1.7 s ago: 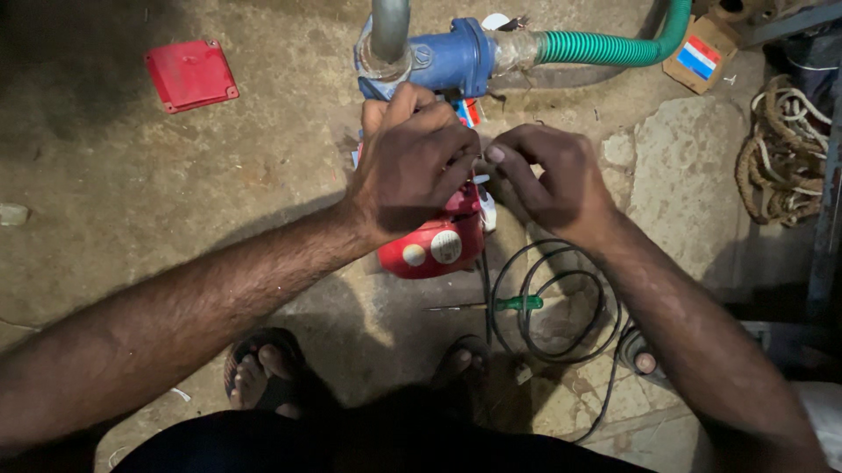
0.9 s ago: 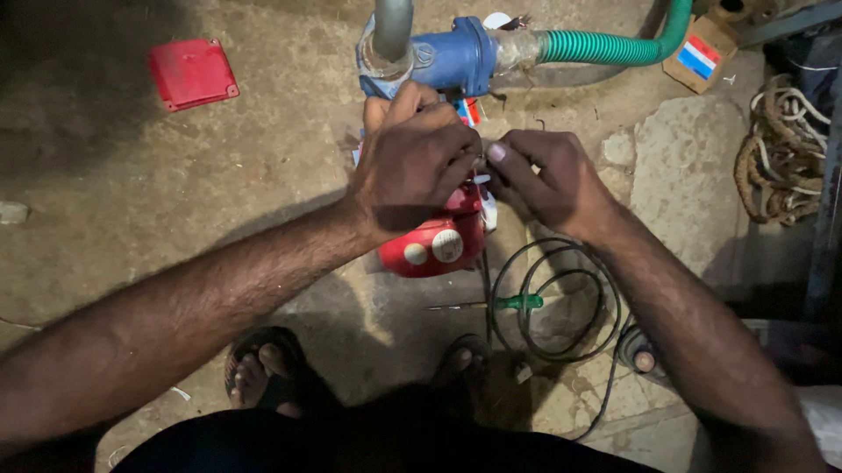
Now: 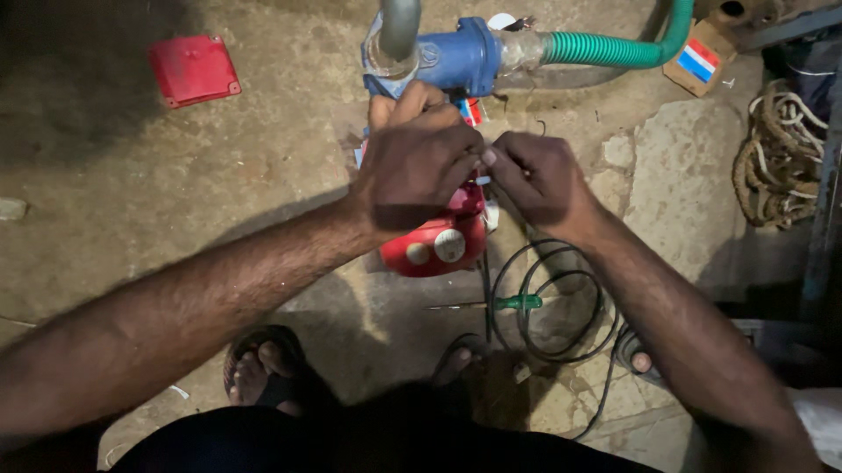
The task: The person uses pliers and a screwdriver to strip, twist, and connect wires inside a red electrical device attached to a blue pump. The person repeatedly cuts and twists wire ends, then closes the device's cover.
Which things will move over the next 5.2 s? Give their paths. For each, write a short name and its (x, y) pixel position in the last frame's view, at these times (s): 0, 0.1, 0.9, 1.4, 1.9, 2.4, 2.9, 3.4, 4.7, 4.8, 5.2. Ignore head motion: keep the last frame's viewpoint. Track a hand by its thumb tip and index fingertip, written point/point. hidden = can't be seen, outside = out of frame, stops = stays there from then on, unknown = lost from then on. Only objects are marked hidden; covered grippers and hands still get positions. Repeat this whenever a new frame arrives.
left hand: (480, 164)/(473, 156) (479, 164)/(475, 156) (468, 175)/(466, 153) (472, 160)/(468, 149) (475, 154)/(471, 146) (475, 158)/(474, 134) (466, 162)/(467, 146) (459, 167)/(462, 160) (457, 168)/(459, 157) (455, 166)/(451, 160) (458, 162)/(461, 151)
right hand: (491, 153)/(498, 170) (492, 150)/(498, 173) (497, 156)/(494, 147) (492, 162)/(496, 144) (493, 151)/(497, 140) (480, 138)/(487, 146) (489, 158)/(488, 138) (484, 152)/(487, 140) (482, 162)/(478, 139) (480, 157)/(477, 139) (484, 154)/(495, 146)

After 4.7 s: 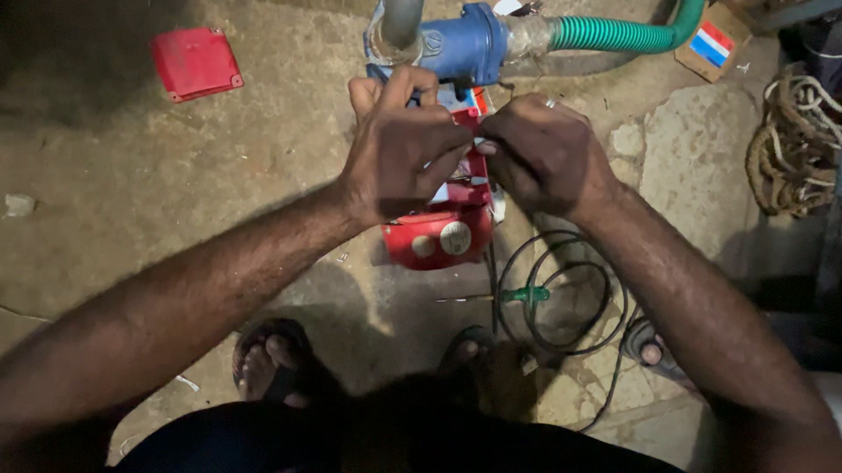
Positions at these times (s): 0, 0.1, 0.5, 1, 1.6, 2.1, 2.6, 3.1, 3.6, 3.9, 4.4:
thin wires with white sleeves: (478, 141) (475, 139) (479, 136) (489, 158) (486, 164) (483, 166) (480, 166) (484, 163) (481, 166) (486, 163) (479, 169)
left hand: (462, 159)/(464, 147) (459, 157)/(456, 151) (463, 152)/(466, 140) (474, 191)/(482, 161) (470, 178)/(478, 157) (466, 195)/(469, 171) (470, 204)/(463, 176) (472, 177)/(473, 161) (462, 176)/(477, 160) (463, 174)/(472, 164) (469, 179)/(463, 171)
right hand: (487, 152)/(483, 128) (485, 147)/(482, 128) (489, 143)/(500, 135) (503, 157)/(500, 146) (501, 167)/(495, 150) (497, 193)/(493, 156) (484, 167)/(501, 174) (492, 147)/(499, 181) (493, 162)/(491, 156) (501, 159)/(499, 157) (489, 167)/(494, 165)

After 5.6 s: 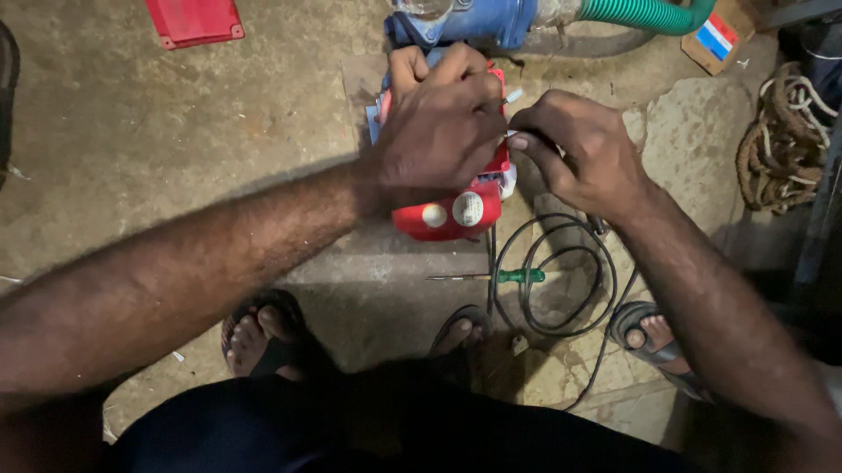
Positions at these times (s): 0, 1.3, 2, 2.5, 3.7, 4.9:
thin wires with white sleeves: (509, 134) (480, 124) (498, 126) (499, 129) (489, 145) (503, 132)
left hand: (494, 153)/(496, 138) (475, 149)/(497, 103) (483, 144)/(480, 110) (483, 159)/(480, 116) (476, 136)/(500, 116) (500, 130)/(496, 110)
right hand: (514, 140)/(520, 126) (498, 132)/(490, 102) (576, 154)/(572, 118) (541, 176)/(533, 129) (505, 165)/(496, 131) (537, 158)/(512, 122)

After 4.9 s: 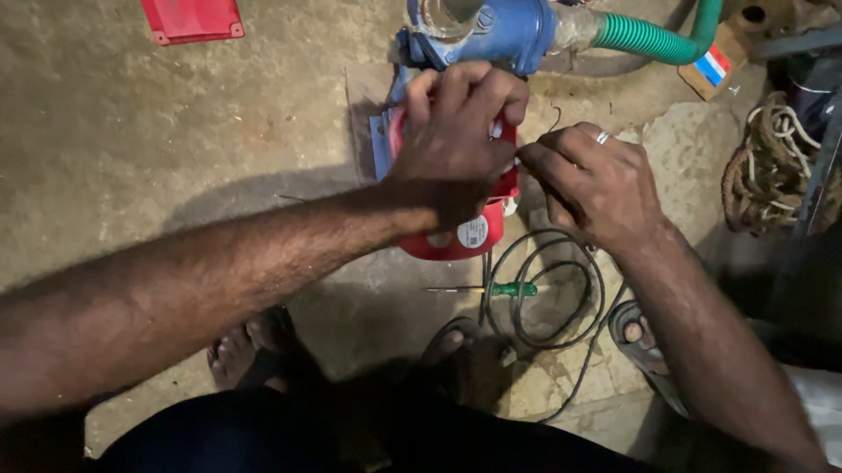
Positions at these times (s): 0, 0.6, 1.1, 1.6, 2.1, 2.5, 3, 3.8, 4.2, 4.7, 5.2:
thin wires with white sleeves: (516, 160) (521, 161) (520, 161) (524, 161) (519, 163) (521, 161) (525, 161) (528, 163) stops
left hand: (514, 159)/(511, 140) (502, 178)/(496, 168) (504, 176)/(501, 169) (506, 173)/(500, 174) (512, 180)/(503, 175) (507, 169)/(491, 171) (506, 177)/(514, 165) (522, 179)/(550, 143) (493, 176)/(517, 154) (508, 178)/(523, 159) (516, 179)/(530, 154)
right hand: (547, 186)/(525, 151) (530, 150)/(533, 170) (531, 153)/(531, 179) (547, 152)/(538, 178) (533, 165)/(531, 161) (539, 153)/(537, 186) (551, 157)/(539, 167) (535, 161)/(522, 151) (554, 181)/(560, 159) (544, 182)/(547, 165) (542, 214)/(548, 168)

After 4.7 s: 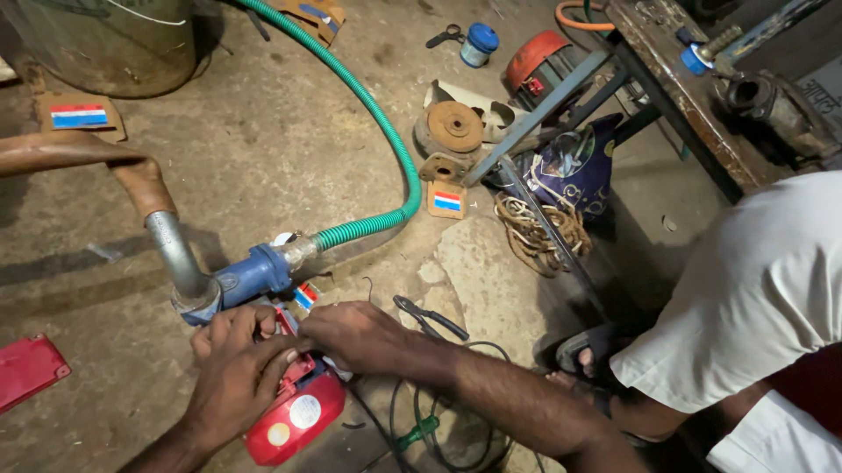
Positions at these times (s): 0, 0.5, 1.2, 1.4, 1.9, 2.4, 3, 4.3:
left hand: (291, 361)/(297, 342) (290, 359)/(293, 338) (288, 360)/(285, 349) (291, 365)/(287, 352) (292, 362)/(282, 349) stops
right hand: (309, 350)/(304, 339) (318, 371)/(295, 343) (301, 349)/(303, 336) (299, 343)/(303, 338) (302, 334)/(314, 351) (307, 345)/(306, 335) (304, 344)/(306, 337) (308, 334)/(330, 352)

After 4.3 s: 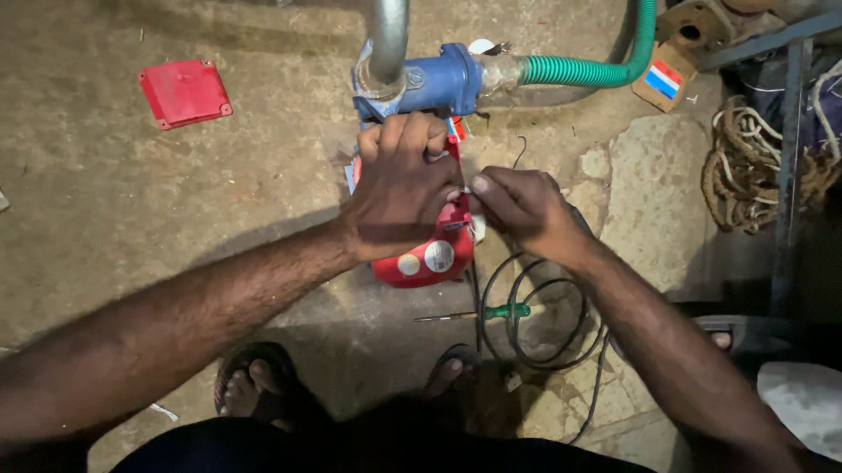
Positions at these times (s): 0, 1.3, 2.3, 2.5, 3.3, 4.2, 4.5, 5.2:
left hand: (454, 205)/(450, 181) (450, 204)/(459, 173) (452, 204)/(463, 185) (447, 202)/(464, 181) (443, 200)/(462, 180) (426, 188)/(436, 177) (426, 165)/(442, 151) (445, 207)/(447, 198)
right hand: (478, 182)/(488, 212) (474, 183)/(472, 211) (467, 192)/(477, 200) (459, 175)/(464, 206) (469, 196)/(469, 188) (488, 195)/(489, 183) (482, 199)/(481, 184) (471, 210)/(461, 184)

